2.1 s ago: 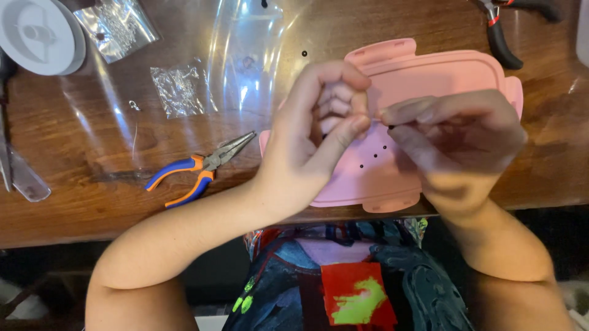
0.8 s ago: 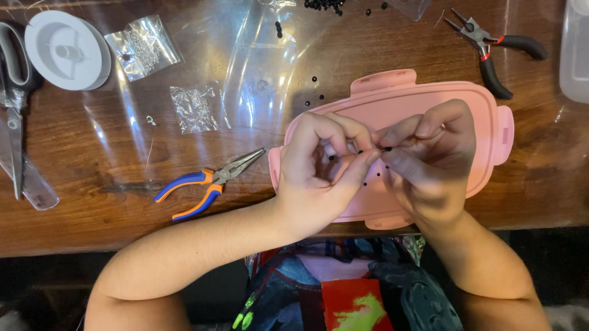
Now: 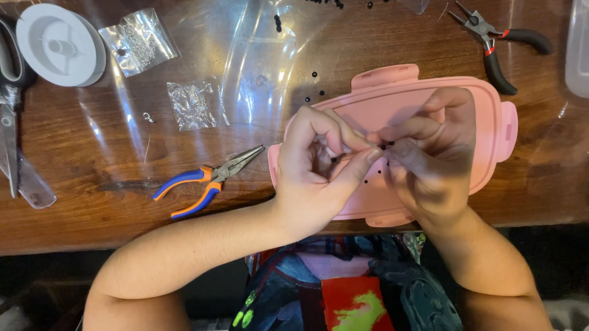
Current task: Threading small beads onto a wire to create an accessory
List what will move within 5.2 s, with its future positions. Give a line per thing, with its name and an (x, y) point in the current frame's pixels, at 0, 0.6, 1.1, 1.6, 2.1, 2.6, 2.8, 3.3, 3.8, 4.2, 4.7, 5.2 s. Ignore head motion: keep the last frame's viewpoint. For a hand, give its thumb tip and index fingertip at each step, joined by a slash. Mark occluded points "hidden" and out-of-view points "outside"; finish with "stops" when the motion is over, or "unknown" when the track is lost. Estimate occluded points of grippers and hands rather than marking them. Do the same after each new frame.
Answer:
thin beading wire with black beads: (350, 155) (349, 156) (348, 156) (347, 156) (349, 158) (347, 158) (347, 158) (347, 159) (354, 145) (360, 135) (350, 142) (384, 164)
left hand: (374, 150)/(336, 150) (375, 151)/(335, 152) (375, 151)/(334, 152) (374, 149)/(334, 150) (376, 150)/(334, 152) (375, 149)/(335, 151) (373, 149)/(333, 152) (376, 152)/(334, 151) (383, 140)/(392, 142) (374, 134)/(374, 143) (376, 134)/(385, 138) (388, 169)/(364, 155)
right hand: (395, 146)/(430, 112) (391, 147)/(442, 117) (392, 145)/(452, 110) (389, 148)/(449, 112) (394, 146)/(450, 112) (393, 148)/(448, 116) (393, 148)/(448, 117) (393, 153)/(450, 123) (421, 142)/(435, 132) (387, 169)/(395, 137) (411, 174)/(402, 164) (408, 148)/(433, 146)

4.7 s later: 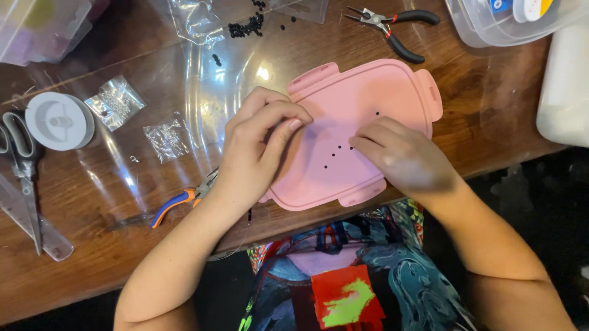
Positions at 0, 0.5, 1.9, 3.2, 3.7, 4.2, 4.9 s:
thin beading wire with black beads: (281, 129) (316, 140) (310, 141) stops
pinch of small black beads: (348, 128) (343, 123) (336, 127) (338, 133) stops
left hand: (298, 117)/(308, 119) (322, 144)/(298, 137) (323, 138)/(296, 138) (325, 139)/(301, 140) stops
right hand: (360, 149)/(351, 143) (344, 126)/(361, 118) (338, 127)/(360, 118) (338, 131)/(366, 120) (338, 131)/(366, 118) (341, 129)/(358, 102) (340, 132)/(360, 101)

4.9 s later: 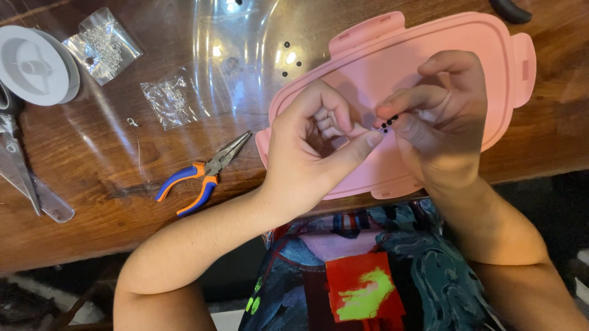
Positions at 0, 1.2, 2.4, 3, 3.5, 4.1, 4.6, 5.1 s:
thin beading wire with black beads: (354, 135) (354, 137) (353, 136) (322, 112) (288, 114) (330, 121) (356, 146) (358, 148)
pinch of small black beads: hidden hidden hidden (402, 127) (385, 141) (386, 136) (386, 131) (391, 127)
left hand: (379, 134)/(344, 133) (379, 136)/(334, 129) (382, 138)/(336, 128) (344, 108)/(349, 114) (323, 94)/(327, 106) (361, 120)/(359, 105) (387, 145)/(348, 132) (389, 145)/(352, 134)
right hand: (393, 119)/(428, 78) (400, 114)/(428, 58) (395, 118)/(442, 84) (367, 144)/(388, 93) (376, 178)/(363, 148) (389, 155)/(389, 157) (393, 135)/(414, 108) (399, 128)/(411, 97)

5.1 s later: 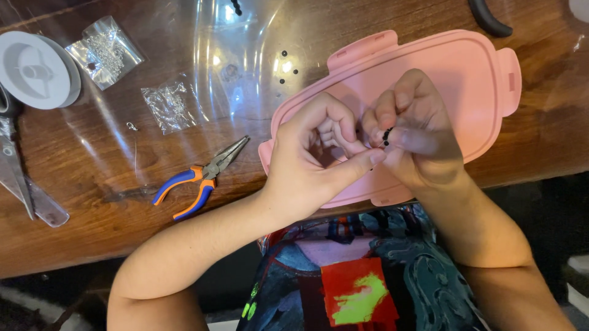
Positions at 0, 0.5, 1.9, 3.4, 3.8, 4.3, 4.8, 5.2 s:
thin beading wire with black beads: (354, 155) (355, 155) (353, 148) stops
left hand: (384, 152)/(349, 142) (384, 149)/(348, 142) (383, 146)/(342, 137) (380, 147)/(337, 135) stops

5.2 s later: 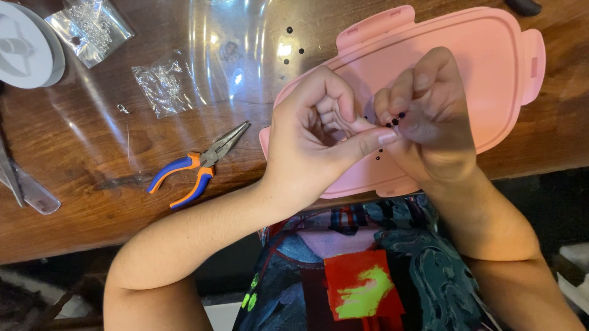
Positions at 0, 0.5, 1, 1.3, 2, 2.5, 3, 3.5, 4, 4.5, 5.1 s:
thin beading wire with black beads: (364, 131) (363, 132) (363, 131) (364, 131) (365, 132) (365, 134) (363, 132) (362, 132) (364, 121) (297, 101) (302, 108)
pinch of small black beads: (396, 120) (394, 122) (393, 122) (393, 122) (393, 123) (392, 124) (390, 121) (384, 126) hidden hidden hidden
pinch of small black beads: hidden hidden hidden hidden hidden hidden hidden hidden (381, 153) (385, 148) (389, 137)
left hand: (394, 138)/(346, 122) (393, 137)/(345, 121) (393, 138)/(345, 122) (392, 136)/(345, 123) (390, 146)/(335, 117) (390, 146)/(336, 129) (390, 145)/(334, 126) (389, 145)/(332, 125) (390, 133)/(382, 98) (330, 75)/(327, 85) (356, 97)/(355, 95)
right hand: (399, 124)/(424, 88) (401, 127)/(423, 92) (399, 128)/(424, 92) (397, 129)/(424, 94) (394, 126)/(450, 85) (401, 115)/(447, 76) (402, 115)/(442, 79) (394, 119)/(432, 81) (396, 114)/(415, 114) (367, 185)/(356, 155) (383, 182)/(381, 156)

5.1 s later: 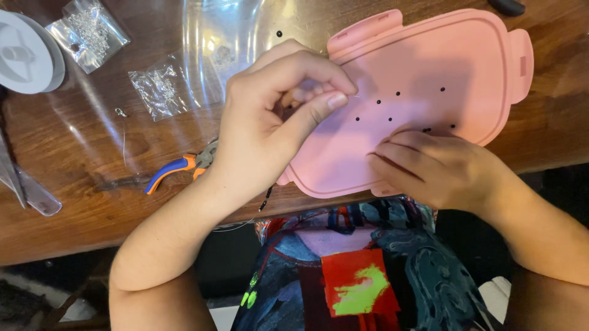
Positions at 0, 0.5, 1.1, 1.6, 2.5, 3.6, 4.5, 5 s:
thin beading wire with black beads: (294, 107) (347, 137) stops
pinch of small black beads: (381, 134) (384, 123) (385, 123) (382, 127) (389, 123) (387, 125) stops
left hand: (347, 95)/(346, 93) (376, 128)/(347, 132) (378, 134)/(347, 137) stops
right hand: (378, 180)/(376, 154) (386, 123)/(416, 96) (389, 123)/(410, 98) (383, 125)/(413, 100) (395, 121)/(417, 86) (393, 120)/(433, 80) (390, 127)/(437, 80) (388, 134)/(439, 86)

